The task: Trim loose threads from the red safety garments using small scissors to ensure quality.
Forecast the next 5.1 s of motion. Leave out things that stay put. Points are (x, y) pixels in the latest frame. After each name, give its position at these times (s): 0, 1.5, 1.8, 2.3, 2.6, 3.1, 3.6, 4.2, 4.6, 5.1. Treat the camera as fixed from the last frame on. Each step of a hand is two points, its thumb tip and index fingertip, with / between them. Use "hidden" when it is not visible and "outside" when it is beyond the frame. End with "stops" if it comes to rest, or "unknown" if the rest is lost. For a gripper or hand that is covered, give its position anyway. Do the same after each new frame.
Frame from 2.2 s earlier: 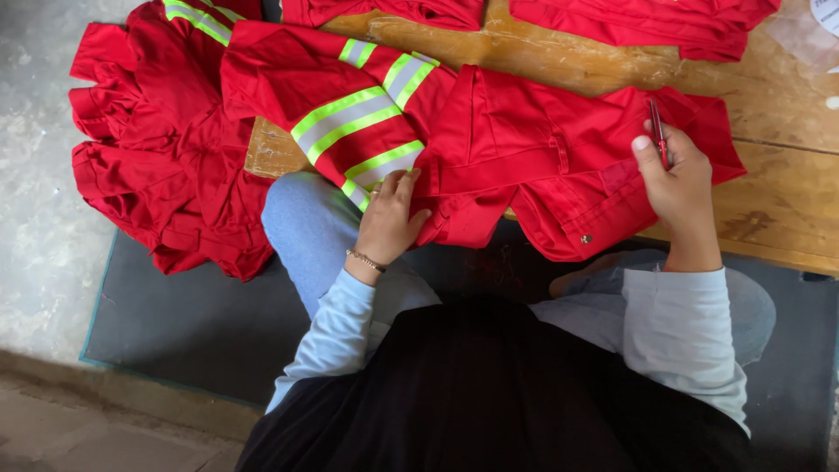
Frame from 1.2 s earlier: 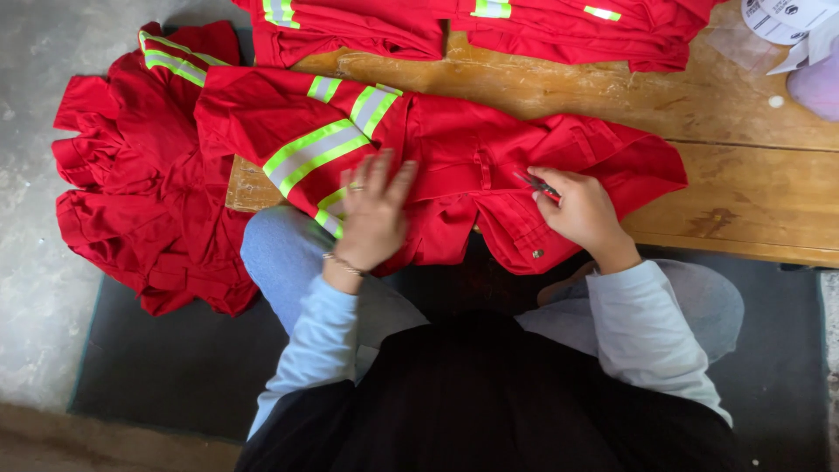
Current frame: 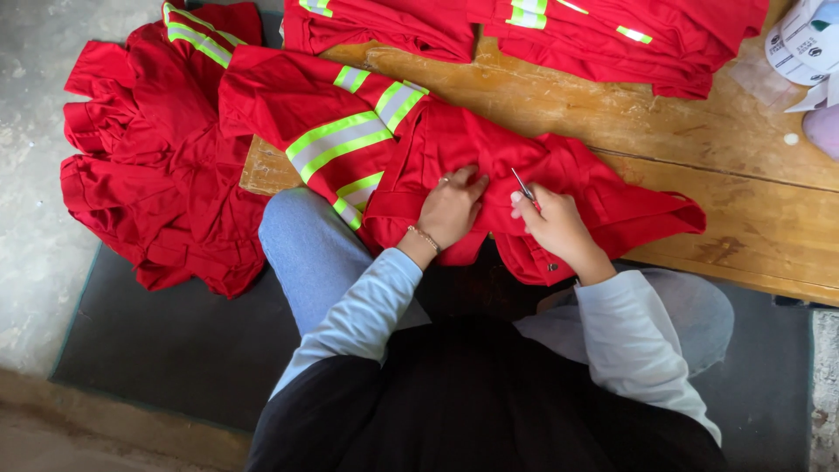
small red and black thread snips: (526, 190) (479, 204) (480, 204) (503, 198) (508, 196) (488, 203) (497, 202) (469, 209) (468, 207) (516, 193)
left hand: (479, 205)/(487, 179) (467, 197)/(469, 195) (463, 194)/(466, 193) (467, 243)/(466, 241) (477, 204)/(468, 191) (450, 184)/(452, 182) (453, 191)/(455, 188) (438, 190)/(438, 190) (426, 196)/(427, 196) (471, 235)/(481, 221)
right hand: (514, 197)/(521, 210) (482, 217)/(492, 204) (484, 216)/(492, 203) (500, 210)/(508, 196) (505, 208)/(513, 193) (489, 214)/(492, 198) (496, 212)/(500, 198) (477, 223)/(473, 205) (472, 220)/(473, 200) (506, 196)/(508, 179)

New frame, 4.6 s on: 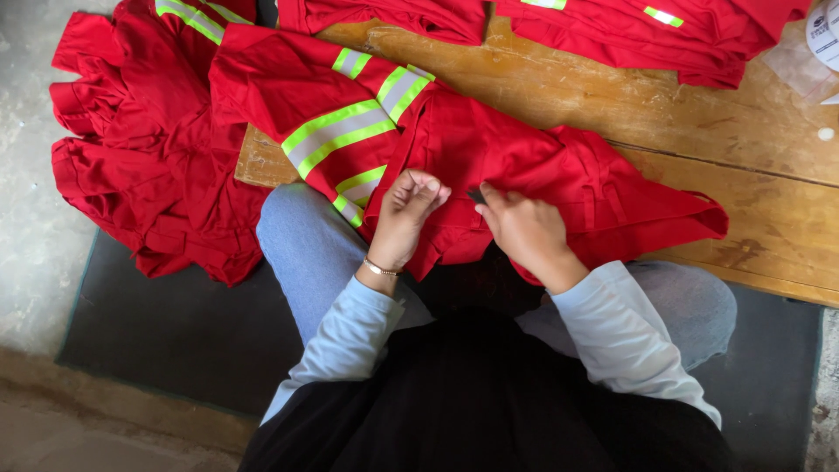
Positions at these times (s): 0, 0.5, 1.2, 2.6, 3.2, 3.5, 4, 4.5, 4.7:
small red and black thread snips: (478, 195) (532, 182) (499, 211) (526, 203) (519, 177) (525, 171) (589, 144) (667, 180) (667, 181)
left hand: (435, 184)/(436, 184) (481, 226)/(492, 211) (469, 200)/(468, 199) (481, 212)/(482, 175) (496, 210)/(493, 210) (444, 129)/(420, 106) (404, 98)/(392, 101) (423, 118)/(415, 99) (461, 224)/(464, 172)
right hand: (483, 210)/(484, 188) (521, 186)/(523, 167) (501, 224)/(514, 214) (528, 228)/(520, 186) (521, 191)/(521, 160) (520, 184)/(537, 178) (587, 155)/(591, 144) (667, 200)/(671, 182) (675, 210)/(671, 181)

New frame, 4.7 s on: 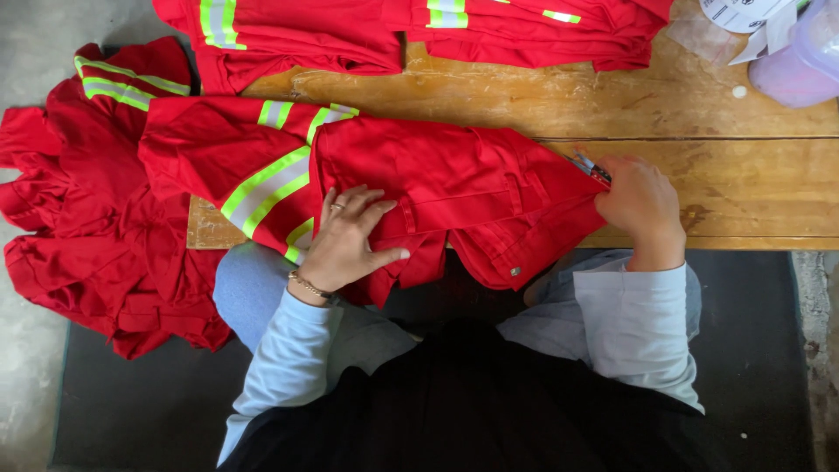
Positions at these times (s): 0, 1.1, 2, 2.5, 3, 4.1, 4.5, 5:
red safety trousers with reflective stripes: (384, 180) (369, 192) (359, 185) stops
small red and black thread snips: (593, 170) (561, 191) (500, 217) (493, 204) (490, 209) (519, 220) (530, 200) (542, 197)
left hand: (403, 255)/(395, 205) (455, 170)/(459, 167) (475, 186)/(462, 173) (482, 193)/(466, 177) (482, 194)/(465, 178) (488, 199)/(482, 188) (486, 183)/(491, 181) (485, 187)/(501, 190)
right hand: (605, 197)/(597, 169) (569, 185)/(564, 177) (489, 223)/(487, 188) (496, 219)/(492, 188) (489, 222)/(489, 186) (499, 208)/(495, 189) (509, 196)/(504, 182) (519, 192)/(516, 179)

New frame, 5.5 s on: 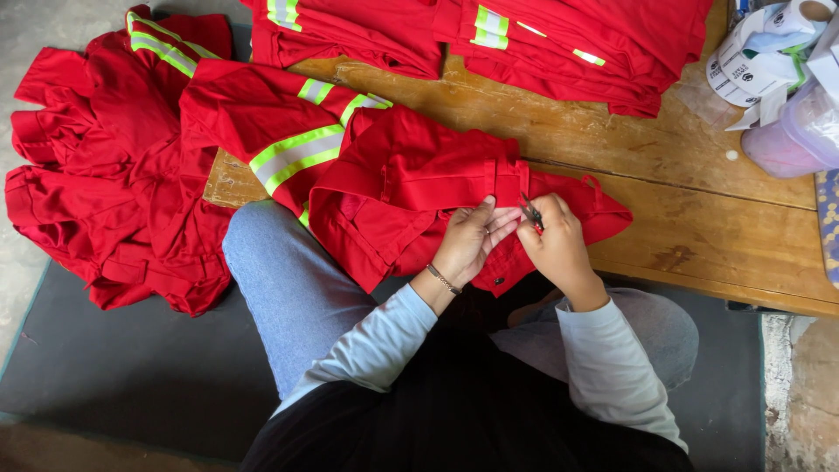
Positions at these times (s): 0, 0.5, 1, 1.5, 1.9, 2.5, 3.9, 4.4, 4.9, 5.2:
small red and black thread snips: (534, 215) (530, 218) (545, 214) (527, 206) (521, 208) (520, 209) (503, 218) (500, 218) (530, 222) (552, 214)
left hand: (493, 197)/(508, 205) (490, 199)/(504, 207) (479, 198)/(494, 207) (459, 194)/(478, 204) (458, 194)/(477, 205) (458, 195)/(475, 206) (461, 198)/(477, 208) (466, 203)/(478, 213) (485, 214)/(494, 220) (500, 261)/(502, 267)
right hand: (527, 219)/(534, 211) (521, 207)/(520, 205) (532, 216)/(531, 211) (517, 226)/(506, 199) (511, 227)/(498, 205) (510, 228)/(497, 206) (504, 230)/(500, 209) (506, 230)/(500, 212) (532, 218)/(528, 205) (546, 203)/(551, 210)

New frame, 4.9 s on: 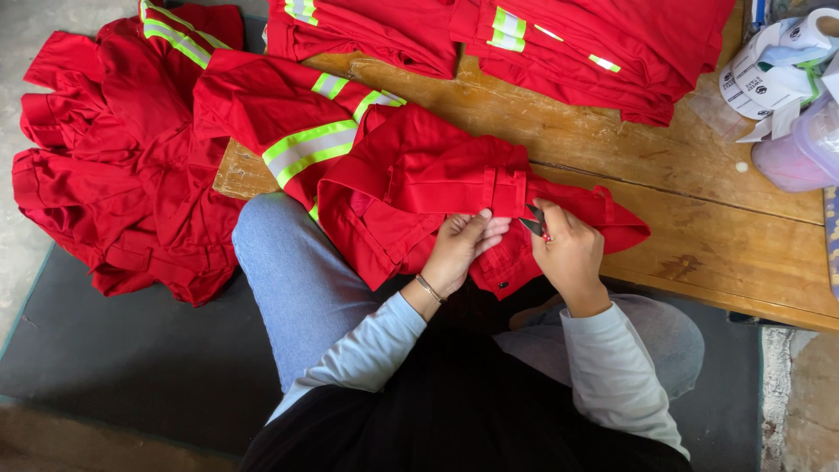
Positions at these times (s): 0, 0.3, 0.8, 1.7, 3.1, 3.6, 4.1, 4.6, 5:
red safety trousers with reflective stripes: (400, 172) (403, 169) (402, 167) (404, 170) (448, 196) (449, 201) (443, 190) stops
small red and black thread snips: (536, 222) (558, 214) (561, 210) (566, 210) (597, 169) (661, 157) (645, 157) (514, 179) (519, 168)
left hand: (491, 212)/(500, 219) (505, 260)/(506, 265) (500, 244)/(506, 231) (496, 248)/(495, 244) (449, 174)/(453, 169) (442, 175)/(441, 179) (443, 163)/(450, 169) (458, 151)/(467, 143) (470, 150)/(475, 134)
right hand: (538, 218)/(535, 205) (552, 203)/(558, 211) (551, 205)/(561, 211) (557, 210)/(564, 206) (584, 159)/(588, 153) (650, 150)/(662, 159) (631, 149)/(638, 139) (498, 176)/(506, 185) (504, 176)/(504, 180)

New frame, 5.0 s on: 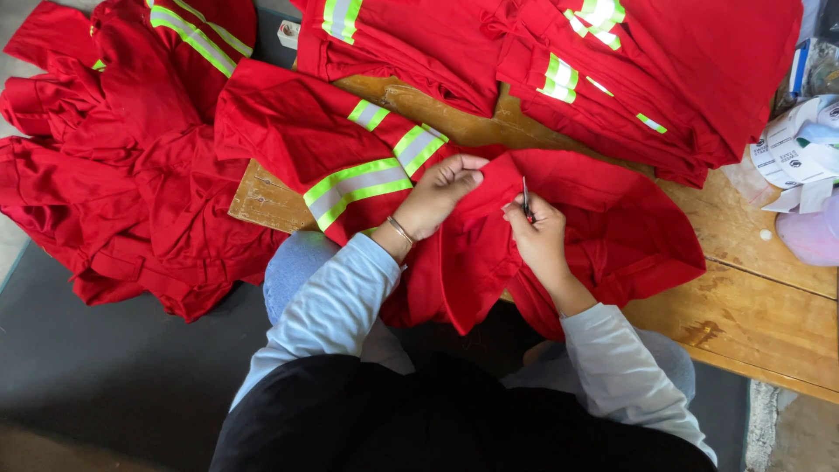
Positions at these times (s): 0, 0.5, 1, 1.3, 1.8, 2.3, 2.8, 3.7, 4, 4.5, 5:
small red and black thread snips: (526, 199) (548, 192) (528, 202) (506, 215) (509, 213) (507, 214) (499, 219) (519, 229) (496, 228) (505, 229) (510, 207)
left hand: (480, 178)/(486, 161) (436, 204)/(439, 186) (430, 188)/(449, 187) (453, 200)/(450, 197) (480, 222)/(480, 209) (475, 221)/(473, 220) (469, 213)/(473, 217) (476, 214)/(474, 214) (475, 213)/(473, 213) (435, 165)/(438, 163) (457, 191)/(440, 187)
right hand: (510, 205)/(510, 210) (526, 207)/(522, 206) (516, 197)/(515, 191) (493, 226)/(499, 215) (499, 216)/(498, 209) (502, 223)/(503, 213) (496, 229)/(500, 219) (499, 231)/(508, 219) (495, 237)/(500, 231) (490, 239)/(504, 219) (520, 219)/(524, 207)

